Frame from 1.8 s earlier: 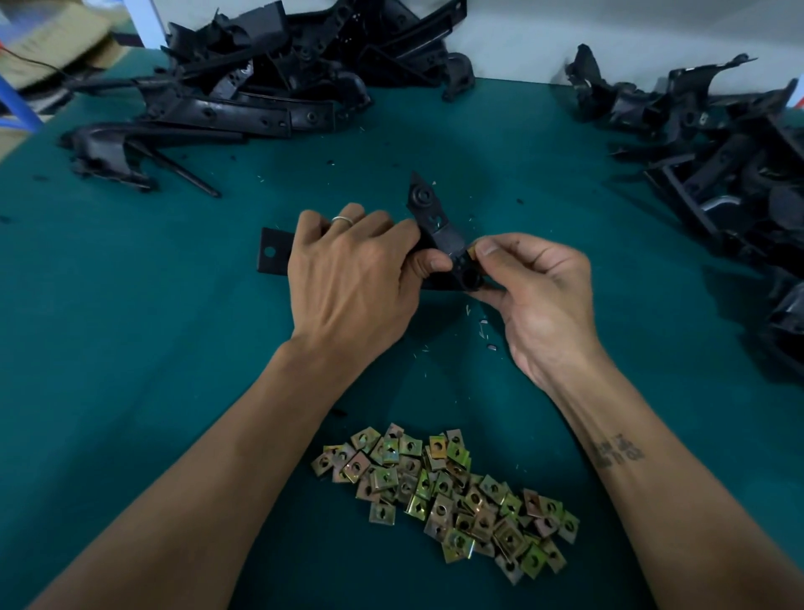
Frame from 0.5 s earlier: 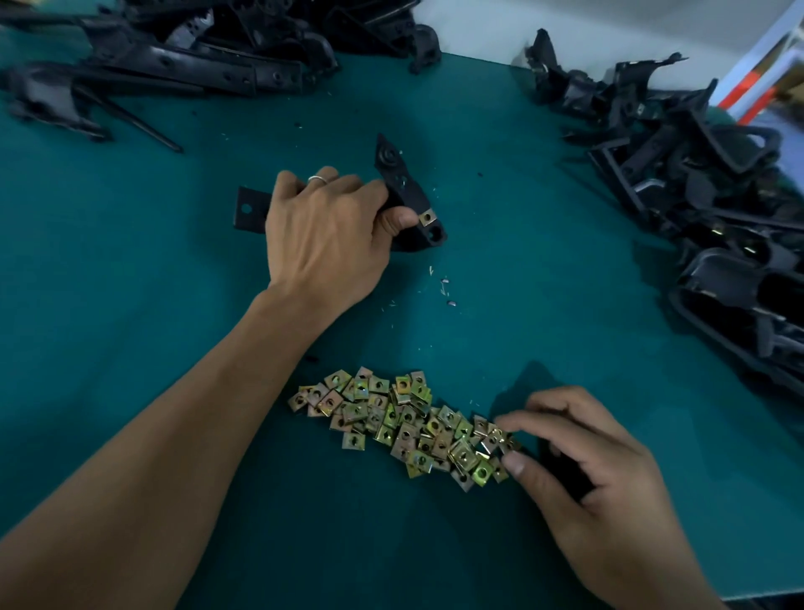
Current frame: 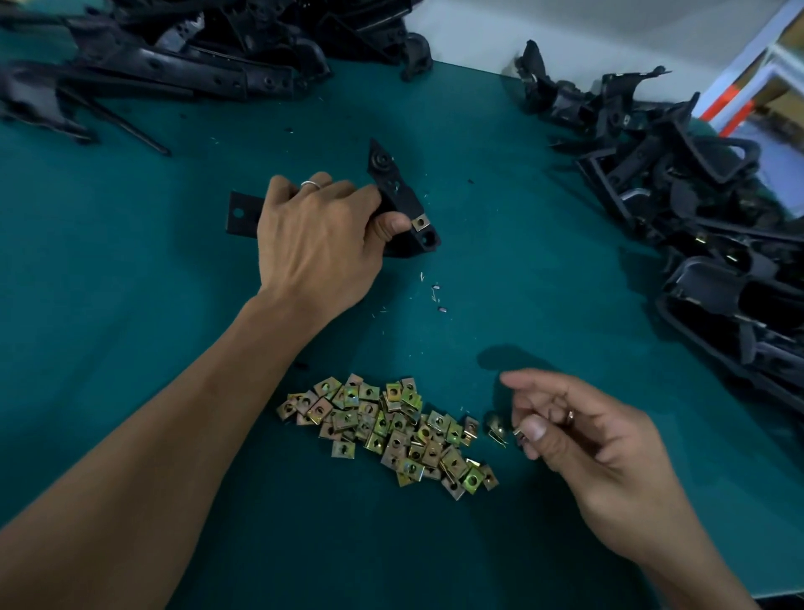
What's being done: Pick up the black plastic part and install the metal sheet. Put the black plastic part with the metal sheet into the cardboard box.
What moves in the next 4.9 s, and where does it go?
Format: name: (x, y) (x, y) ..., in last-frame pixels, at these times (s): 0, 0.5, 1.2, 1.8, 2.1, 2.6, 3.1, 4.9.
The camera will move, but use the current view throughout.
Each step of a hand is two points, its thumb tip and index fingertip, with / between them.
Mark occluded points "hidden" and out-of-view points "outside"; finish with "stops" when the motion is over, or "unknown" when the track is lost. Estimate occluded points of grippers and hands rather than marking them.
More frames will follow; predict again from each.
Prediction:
black plastic bracket: (394, 206) (395, 208) (408, 223) (406, 221) (408, 222) (408, 223) (403, 220) outside
brass-colored metal clip: (421, 223) (422, 224) (429, 244) (426, 248) (427, 248) (427, 249) (424, 249) hidden
brass-colored metal clip: (520, 435) (547, 351) (445, 200) (427, 197) (417, 195) (421, 199) (408, 205) hidden
left hand: (406, 203)/(360, 222) (405, 203)/(359, 228) (414, 224)/(368, 240) (403, 210)/(374, 233) (401, 208)/(369, 234) (400, 211)/(377, 228) (385, 215)/(366, 239) unknown
right hand: (517, 418)/(504, 386) (544, 342)/(514, 327) (444, 204)/(447, 187) (425, 199)/(435, 200) (417, 197)/(430, 206) (421, 205)/(434, 208) (417, 205)/(420, 213) outside

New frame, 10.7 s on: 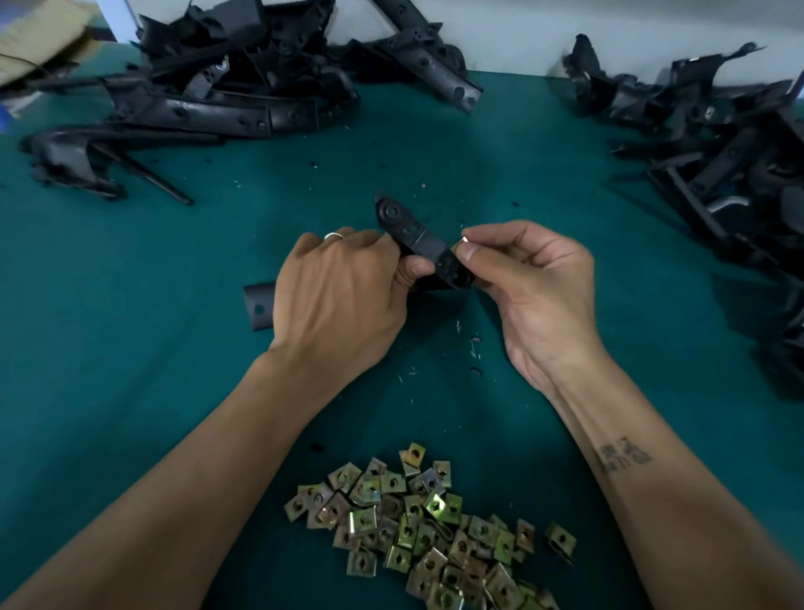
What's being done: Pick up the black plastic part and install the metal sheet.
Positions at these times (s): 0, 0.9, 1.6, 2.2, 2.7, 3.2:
black plastic bracket: (418, 249) (404, 241) (406, 241) (405, 238) (428, 263) (439, 269)
brass-colored metal clip: (461, 244) (437, 254) (438, 259) (438, 258) (457, 288) (465, 298)
brass-colored metal clip: (413, 454) (413, 454) (428, 389) (467, 378) (487, 232) (450, 242)
brass-colored metal clip: (411, 464) (411, 464) (432, 392) (472, 425) stops
left hand: (422, 245)/(381, 277) (412, 238)/(371, 274) (406, 227)/(372, 277) (397, 227)/(366, 281) (422, 249)/(382, 292) (437, 259)/(395, 297)
right hand: (457, 257)/(469, 241) (474, 299)/(468, 308) (435, 402)/(431, 391) (473, 384)/(452, 373) (483, 247)/(496, 231) (450, 249)/(460, 244)

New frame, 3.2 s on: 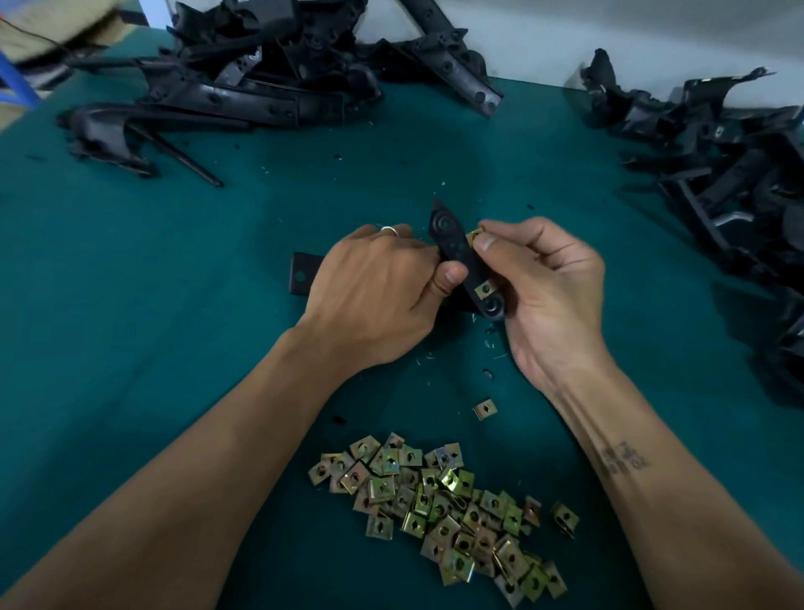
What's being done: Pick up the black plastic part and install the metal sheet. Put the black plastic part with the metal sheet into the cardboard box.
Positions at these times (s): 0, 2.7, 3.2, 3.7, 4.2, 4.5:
black plastic bracket: (459, 75) (459, 75) (459, 75) (459, 75) (445, 65) (478, 28)

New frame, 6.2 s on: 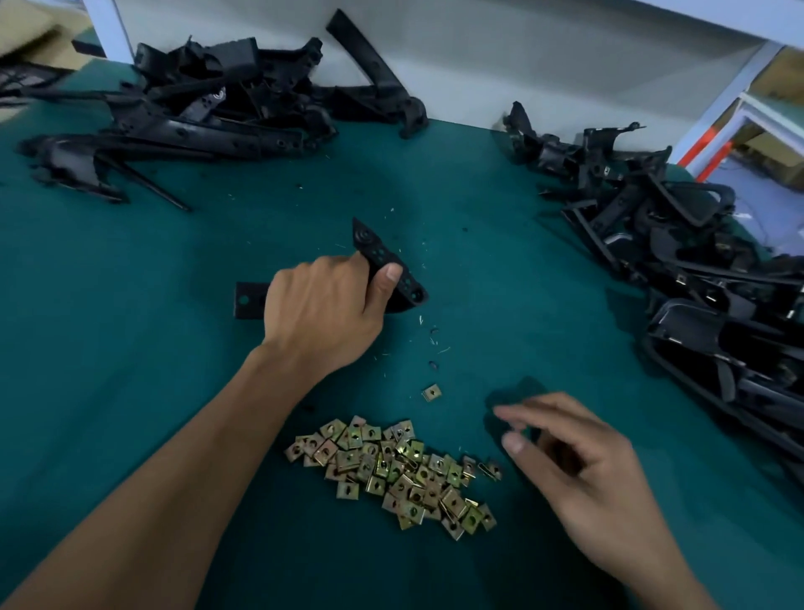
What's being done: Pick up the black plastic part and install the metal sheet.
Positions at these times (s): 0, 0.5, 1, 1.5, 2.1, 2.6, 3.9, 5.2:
brass-colored metal clip: (431, 392) (430, 322) (428, 256) (419, 261) (421, 264) (416, 266) (413, 271) (409, 276)
left hand: (394, 261)/(349, 295) (406, 269)/(361, 294) (396, 253)/(357, 282) (393, 255)/(354, 282) (391, 259)/(355, 279) (393, 260)/(356, 280) (394, 260)/(355, 278) (387, 258)/(349, 281)
right hand: (496, 435)/(492, 415) (434, 380)/(439, 385) (433, 256)/(429, 255) (427, 260)/(427, 264) (421, 259)/(429, 259) (415, 271)/(433, 267) (413, 274)/(427, 271) (409, 277)/(422, 277)

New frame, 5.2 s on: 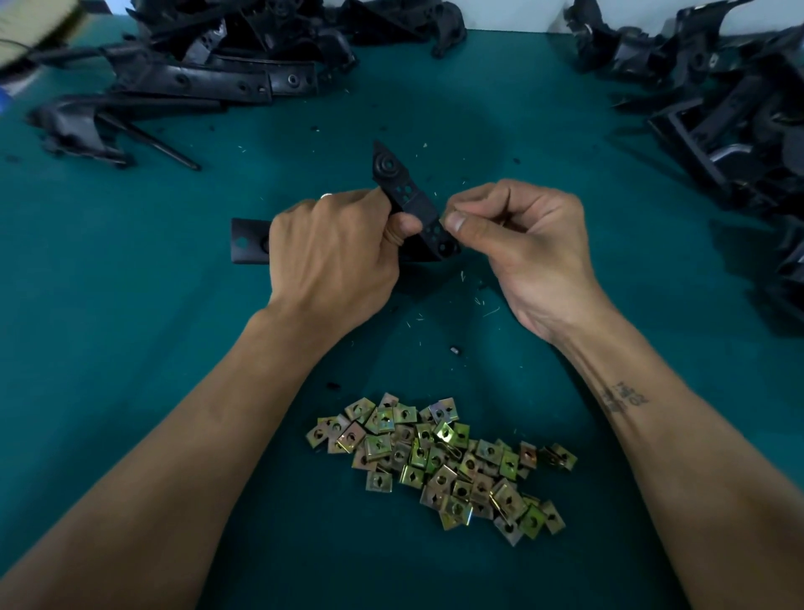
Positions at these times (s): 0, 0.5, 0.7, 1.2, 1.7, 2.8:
black plastic bracket: (412, 208) (404, 198) (411, 202) (418, 207) (420, 205) (428, 217)
brass-colored metal clip: (443, 221) (432, 220) (439, 225) (449, 225) (450, 223) (454, 242)
brass-colored metal clip: (564, 457) (564, 457) (564, 457) (564, 457) (573, 452) (451, 197)
left hand: (415, 200)/(370, 233) (397, 193)/(364, 225) (410, 196)/(372, 231) (421, 202)/(375, 236) (419, 200)/(376, 235) (420, 209)/(382, 248)
right hand: (445, 223)/(460, 221) (471, 210)/(440, 217) (476, 211)/(450, 225) (580, 478)/(573, 429) (581, 457)/(590, 466) (460, 194)/(450, 173)

